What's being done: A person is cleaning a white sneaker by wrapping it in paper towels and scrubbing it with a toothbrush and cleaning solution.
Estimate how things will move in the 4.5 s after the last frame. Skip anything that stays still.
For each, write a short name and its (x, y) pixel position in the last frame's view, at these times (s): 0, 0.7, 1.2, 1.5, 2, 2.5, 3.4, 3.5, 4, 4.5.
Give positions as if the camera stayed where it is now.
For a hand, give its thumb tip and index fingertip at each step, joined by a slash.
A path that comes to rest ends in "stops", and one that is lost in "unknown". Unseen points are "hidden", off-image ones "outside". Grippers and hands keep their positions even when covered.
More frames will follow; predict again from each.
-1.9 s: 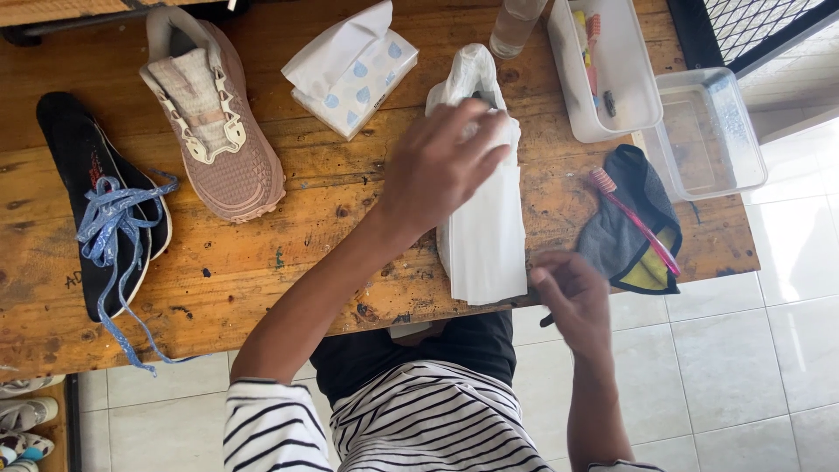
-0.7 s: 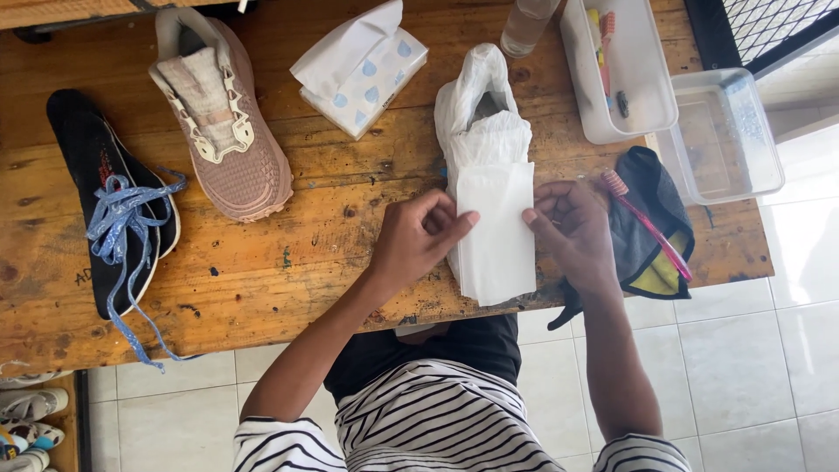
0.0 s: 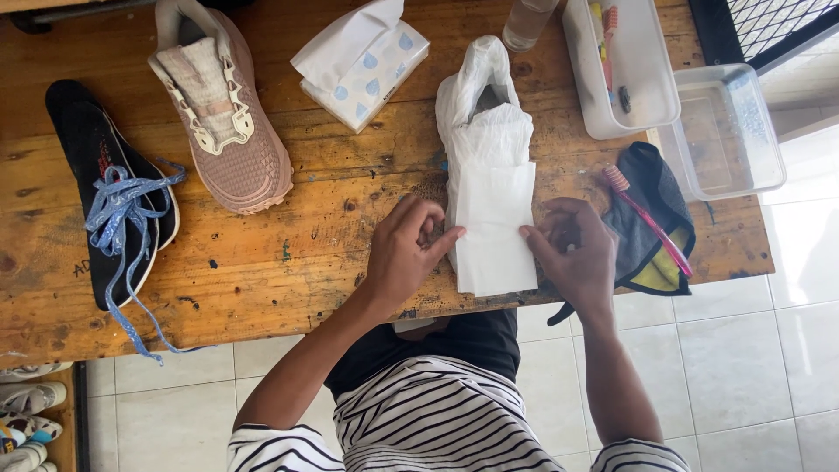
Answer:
left hand: (460, 231)/(443, 222) (488, 319)/(468, 254) (486, 331)/(485, 275) (480, 308)/(501, 248) (476, 284)/(479, 204) (485, 279)/(469, 191) (476, 319)/(495, 274) (476, 319)/(495, 287) (483, 310)/(481, 261) (475, 326)/(465, 281)
right hand: (524, 229)/(546, 211) (494, 316)/(516, 251) (497, 333)/(512, 268) (503, 316)/(499, 239) (511, 281)/(513, 202) (504, 280)/(518, 197) (503, 325)/(493, 268) (500, 328)/(492, 277) (493, 312)/(502, 257) (485, 342)/(512, 289)

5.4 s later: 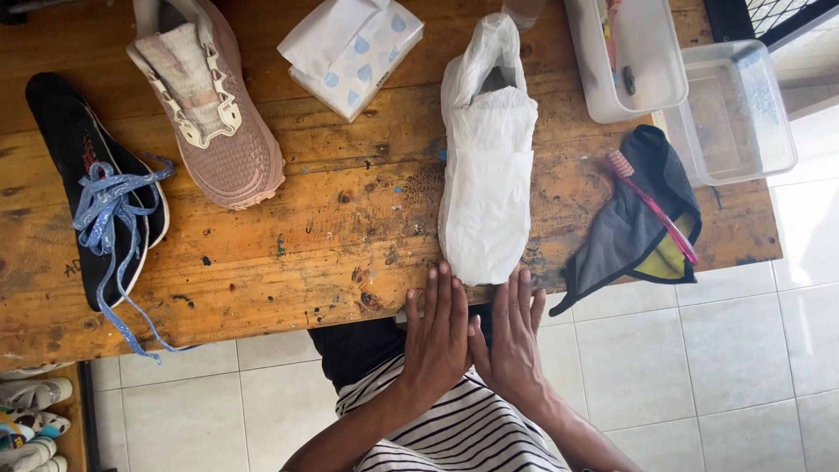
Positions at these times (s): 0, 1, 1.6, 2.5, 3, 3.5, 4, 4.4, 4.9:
white tissue sheet: (488, 216) (489, 217) (486, 219) (491, 218) (485, 218) (451, 201) stops
pink toothbrush: (653, 206) (613, 205) (497, 173) (753, 140) (764, 162) (544, 201) (535, 209) (505, 229) (482, 225)
left hand: (477, 320)/(459, 280) (463, 301)/(455, 258) (474, 299)/(459, 259) (474, 299)/(464, 271) (479, 288)/(471, 275) (411, 256)/(411, 238) (422, 267)/(420, 246) (416, 265)/(414, 248) (419, 269)/(414, 249)
right hand: (475, 324)/(506, 281) (632, 215)/(621, 209) (544, 178)/(536, 175) (779, 153)/(768, 157) (783, 182)/(790, 174) (555, 199)/(552, 197) (544, 208)/(538, 206) (520, 233)/(508, 223) (505, 234)/(496, 228)

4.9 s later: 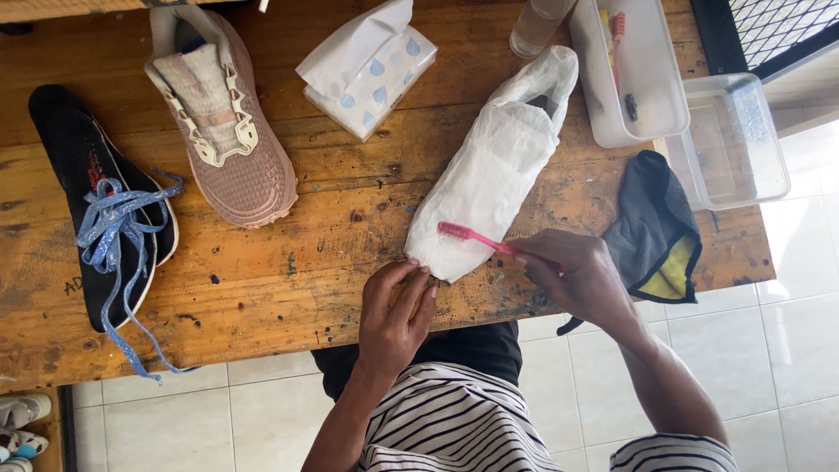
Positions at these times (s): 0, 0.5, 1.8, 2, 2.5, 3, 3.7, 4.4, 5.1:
white tissue sheet: (459, 222) (459, 222) (462, 219) (463, 220) (471, 226) (488, 234) stops
pink toothbrush: (497, 246) (479, 261) (501, 273) (498, 274) (751, 180) (756, 182) (534, 300) (560, 209) (757, 158)
left hand: (432, 288)/(428, 269) (428, 287)/(426, 269) (429, 289)/(426, 268) (429, 289)/(427, 267) (435, 293)/(424, 262) (466, 316)/(455, 288) (466, 332)/(461, 308) (465, 327)/(461, 305) (456, 317)/(453, 300)
right hand: (518, 255)/(509, 249) (502, 271)/(492, 265) (525, 266)/(516, 266) (524, 269)/(515, 268) (767, 205)/(765, 201) (771, 208)/(768, 203) (565, 305)/(561, 299) (581, 209)/(577, 210) (778, 182)/(770, 179)

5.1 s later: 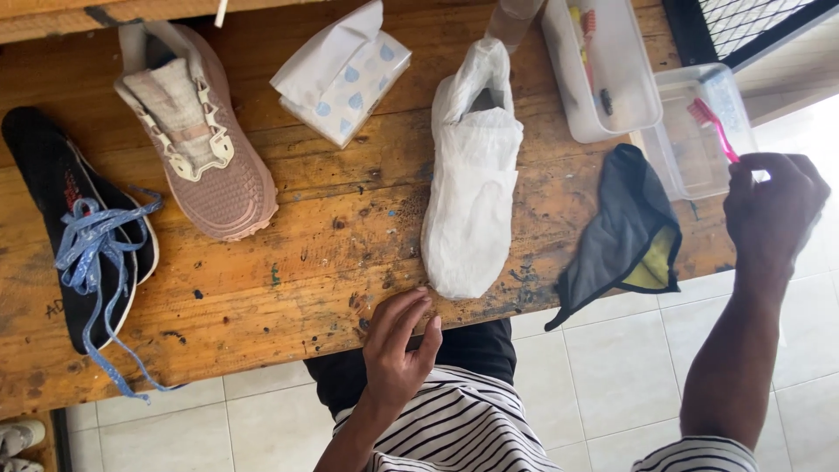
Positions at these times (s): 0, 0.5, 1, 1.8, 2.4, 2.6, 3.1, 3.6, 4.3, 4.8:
sneaker wrapped in white tissue: (473, 172) (470, 171) (470, 173) (471, 173) (470, 172) (469, 173) (470, 173) (469, 172) (466, 176) (453, 174)
white tissue sheet: (469, 233) (466, 233) (466, 235) (467, 235) (465, 234) (465, 235) (466, 234) (466, 233) (464, 238) (444, 234)
pink toothbrush: (725, 143) (711, 159) (508, 216) (527, 226) (525, 219) (520, 239) (486, 240) (495, 281) (562, 220) (708, 161)
left hand: (436, 317)/(432, 300) (449, 318)/(444, 302) (458, 305)/(454, 288) (460, 300)/(451, 288) (459, 300)/(451, 288) (460, 300)/(451, 288) (457, 305)/(452, 289) (437, 310)/(435, 295) (483, 302)/(419, 249) (457, 297)/(385, 227)
right hand: (746, 165)/(739, 163) (721, 187)/(718, 180) (525, 220)/(524, 219) (549, 224)/(545, 226) (536, 224)/(537, 224) (536, 239)/(533, 240) (516, 246)/(507, 244) (526, 287)/(514, 279) (571, 245)/(578, 229) (729, 173)/(724, 171)

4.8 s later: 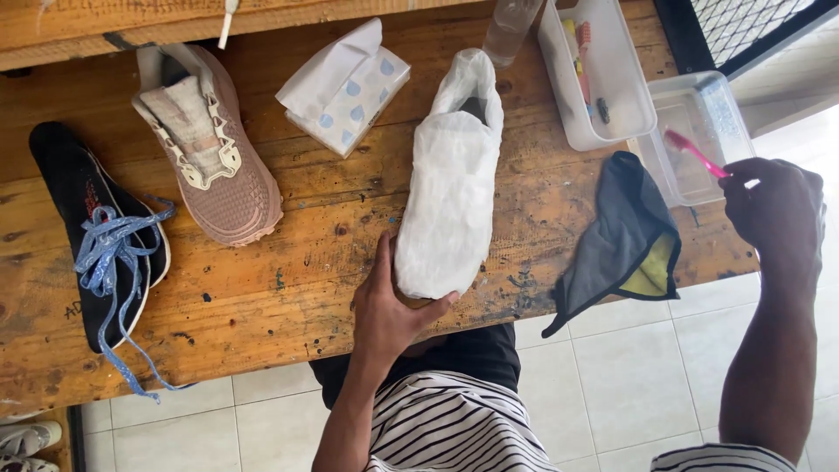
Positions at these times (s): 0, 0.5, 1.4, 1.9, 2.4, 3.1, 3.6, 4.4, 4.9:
sneaker wrapped in white tissue: (451, 178) (430, 168) (421, 163) (423, 160) (426, 162) (430, 163) (432, 163) (442, 172) (460, 179)
white tissue sheet: (442, 237) (420, 227) (412, 221) (413, 220) (414, 222) (419, 224) (421, 224) (430, 233) (447, 239)
pink toothbrush: (709, 165) (590, 223) (488, 276) (470, 258) (486, 209) (475, 163) (493, 173) (481, 197) (507, 209)
left hand: (454, 299)/(385, 230) (423, 289)/(378, 229) (415, 287)/(367, 229) (418, 288)/(368, 227) (416, 284)/(368, 225) (428, 292)/(368, 225) (430, 293)/(370, 227) (440, 295)/(374, 227) (462, 304)/(398, 238)
right hand: (730, 177)/(726, 175) (600, 240)/(593, 232) (493, 282)/(490, 273) (510, 238)/(494, 245) (525, 202)/(509, 205) (508, 165)/(497, 168) (516, 174)/(506, 177) (522, 196)/(507, 201) (541, 208)/(531, 213)

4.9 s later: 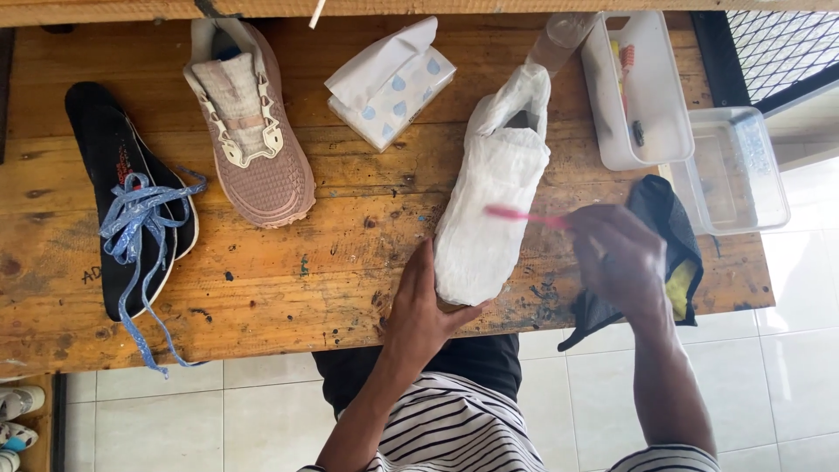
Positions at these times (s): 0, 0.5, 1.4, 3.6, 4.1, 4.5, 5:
white tissue sheet: (480, 244) (514, 250) stops
pink toothbrush: (541, 220) (518, 241) (587, 316) (565, 203) (566, 226) (567, 223) (546, 219)
left hand: (487, 310)/(428, 238) (517, 330)/(482, 272) (481, 313)/(470, 291) unknown
right hand: (575, 223)/(565, 226) (566, 254)/(545, 245) (604, 326)/(589, 311) (569, 214)/(566, 205) (566, 230)/(565, 222) (568, 227)/(564, 218) (556, 226)/(550, 219)

